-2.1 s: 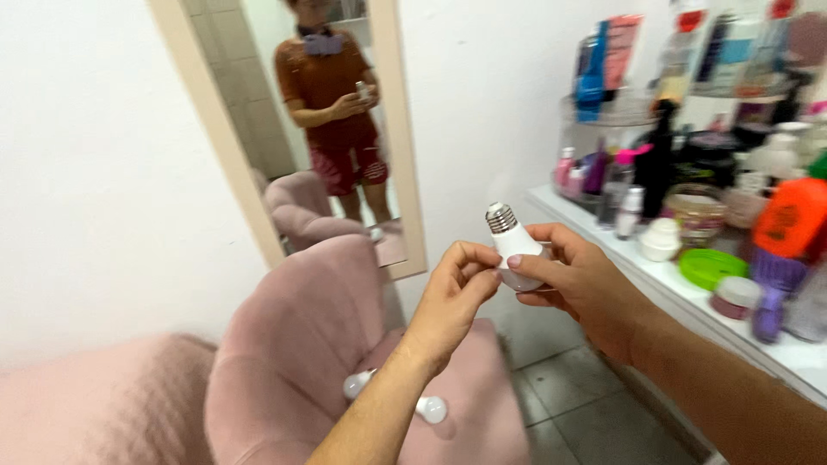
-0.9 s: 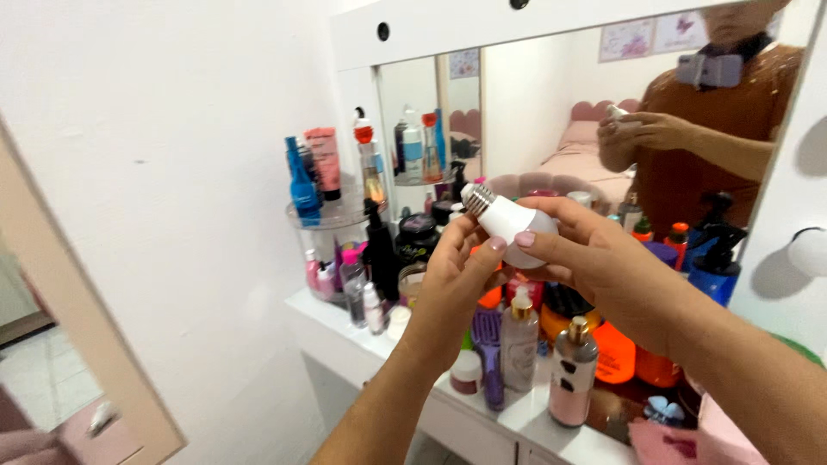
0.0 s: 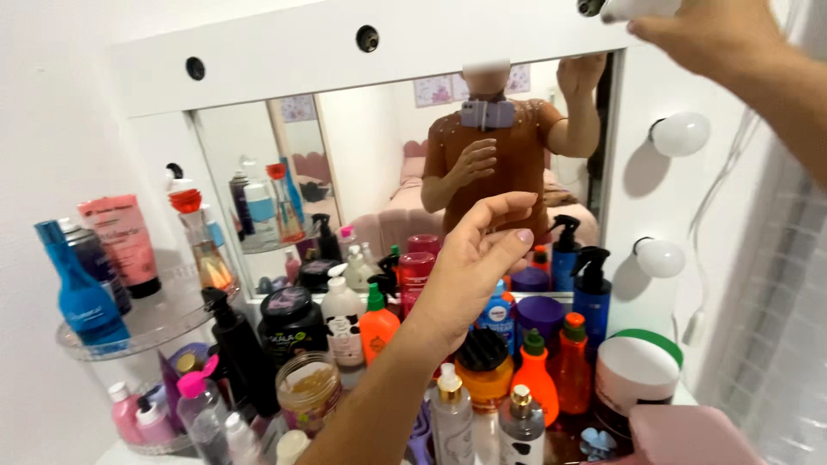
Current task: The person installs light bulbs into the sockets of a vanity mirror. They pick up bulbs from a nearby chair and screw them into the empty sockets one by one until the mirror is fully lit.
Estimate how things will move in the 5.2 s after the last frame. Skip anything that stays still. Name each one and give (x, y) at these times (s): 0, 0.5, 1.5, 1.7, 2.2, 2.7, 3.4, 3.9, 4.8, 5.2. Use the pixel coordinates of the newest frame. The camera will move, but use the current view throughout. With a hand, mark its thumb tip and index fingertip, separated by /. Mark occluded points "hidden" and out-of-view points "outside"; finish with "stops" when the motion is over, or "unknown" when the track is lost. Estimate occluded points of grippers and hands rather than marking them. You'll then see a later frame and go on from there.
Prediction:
white light bulb: (636, 8) outside (608, 20) (602, 30) (596, 1) (584, 4) stops
left hand: (525, 234)/(531, 203) (601, 212)/(590, 185) (616, 206)/(619, 194) (622, 197)/(627, 185) (606, 201)/(619, 190) (590, 201)/(595, 184) (581, 201)/(582, 183) (577, 204)/(580, 183) stops
right hand: (632, 30)/(661, 8) (638, 14)/outside (612, 49)/outside (606, 61)/(595, 4) (591, 36)/outside (590, 33)/outside (571, 32)/outside (564, 47)/outside (583, 28)/outside (569, 29)/outside

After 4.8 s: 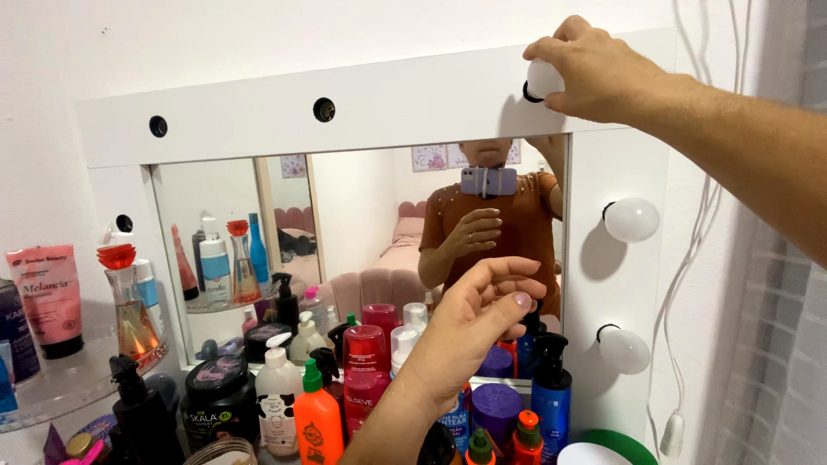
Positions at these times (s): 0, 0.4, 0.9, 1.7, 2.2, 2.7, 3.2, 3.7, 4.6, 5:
white light bulb: (545, 79) (546, 78) (547, 82) (552, 71) (550, 78) (552, 78) (549, 75) (551, 80) (558, 76) (554, 63)
right hand: (552, 102)/(534, 55) (536, 103)/(545, 50) (550, 107)/(537, 59) (538, 94)/(576, 57) (552, 106)/(554, 49) (527, 93)/(547, 41) (535, 101)/(553, 52) (531, 106)/(541, 45) (557, 102)/(546, 59) (534, 75)/(571, 52)

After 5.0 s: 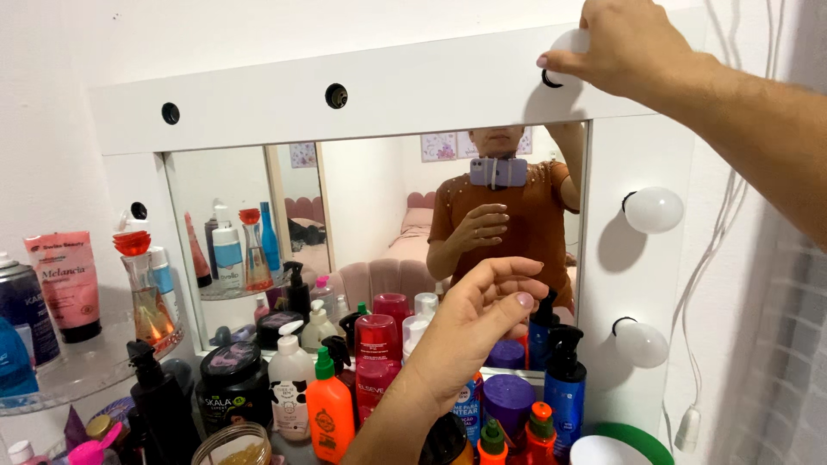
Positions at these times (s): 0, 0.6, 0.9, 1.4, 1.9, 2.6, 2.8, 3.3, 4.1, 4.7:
right hand: (548, 66)/(588, 43) (559, 84)/(579, 35) (549, 80)/(587, 44) (562, 85)/(579, 31) (552, 82)/(573, 37) (554, 98)/(579, 34) (556, 85)/(582, 36) (556, 98)/(585, 33) (551, 88)/(585, 47) (576, 90)/(552, 48)

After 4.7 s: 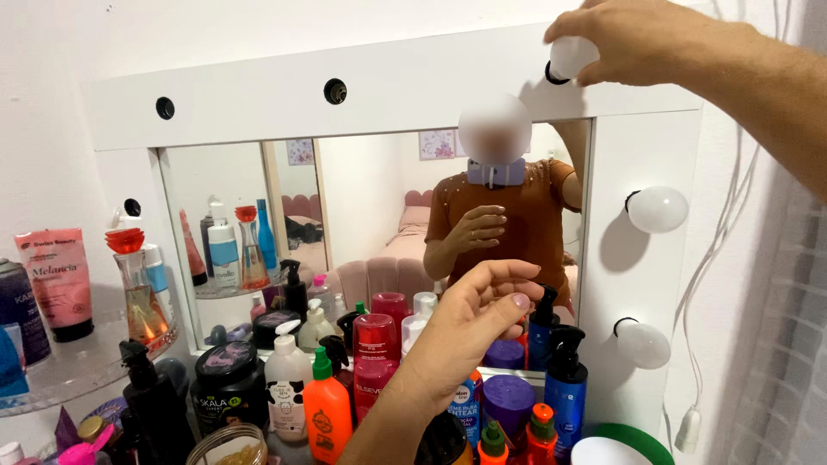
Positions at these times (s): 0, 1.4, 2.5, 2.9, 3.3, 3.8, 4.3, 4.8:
left hand: (521, 295)/(533, 272) (570, 96)/(530, 43) (574, 90)/(539, 47) (573, 81)/(545, 51) (577, 84)/(546, 51) (579, 86)/(551, 55) (579, 86)/(551, 54) (578, 85)/(544, 57)
right hand: (581, 83)/(556, 39) (547, 39)/(600, 75) (554, 67)/(583, 49) (546, 65)/(596, 59) (553, 71)/(578, 39) (555, 74)/(572, 35) (552, 83)/(579, 35) (549, 70)/(592, 61)

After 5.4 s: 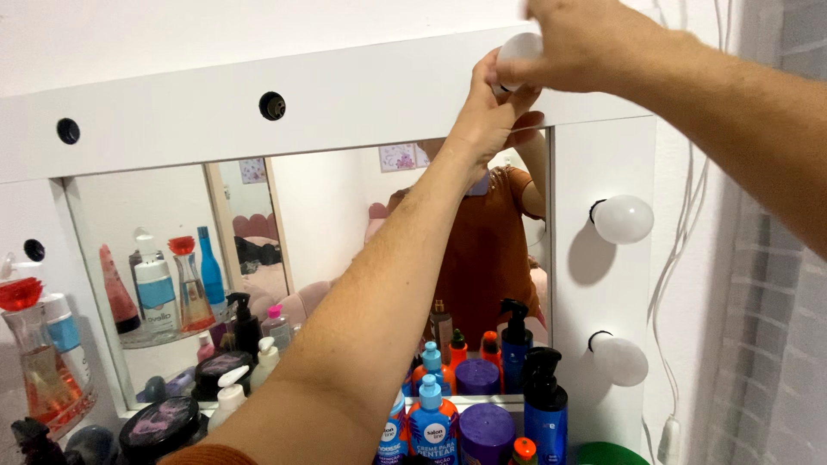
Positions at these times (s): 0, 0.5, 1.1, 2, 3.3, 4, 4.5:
white light bulb: (518, 58) (521, 61) (520, 61) (520, 64) (536, 39) stops
left hand: (539, 84)/(505, 55) (533, 81)/(497, 55) (531, 89)/(491, 62) (517, 112)/(486, 77) (515, 141)/(484, 105) (560, 195)/(565, 181) (570, 189)/(554, 159)
right hand: (502, 70)/(546, 54) (508, 52)/(563, 75) (503, 64)/(545, 50) (509, 103)/(526, 21) (584, 105)/(615, 26) (592, 164)/(590, 161) (585, 160)/(579, 156)

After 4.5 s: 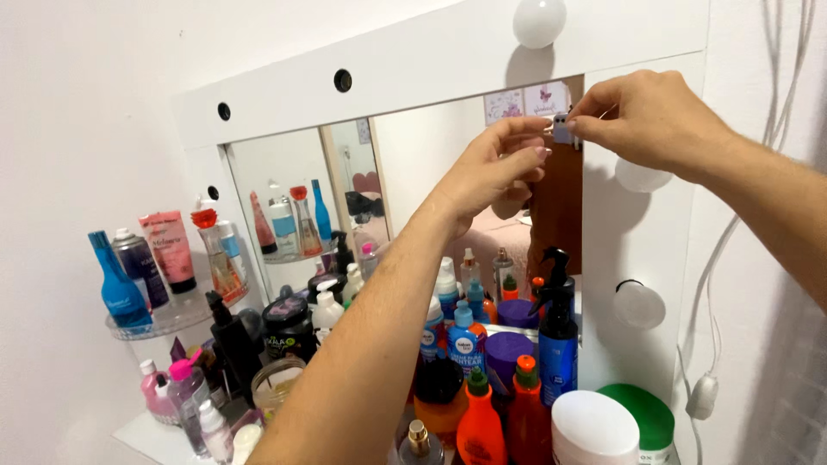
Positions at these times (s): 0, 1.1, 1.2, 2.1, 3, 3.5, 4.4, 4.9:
left hand: (542, 154)/(544, 129) (561, 79)/(504, 24) (566, 79)/(506, 18) (633, 321)/(583, 268) (509, 373)/(509, 314) (483, 376)/(492, 316) outside outside
right hand: (578, 128)/(581, 124) (625, 130)/(608, 118) (628, 128)/(611, 117) (609, 312)/(596, 313) (526, 375)/(528, 380) (505, 390)/(507, 394) outside outside

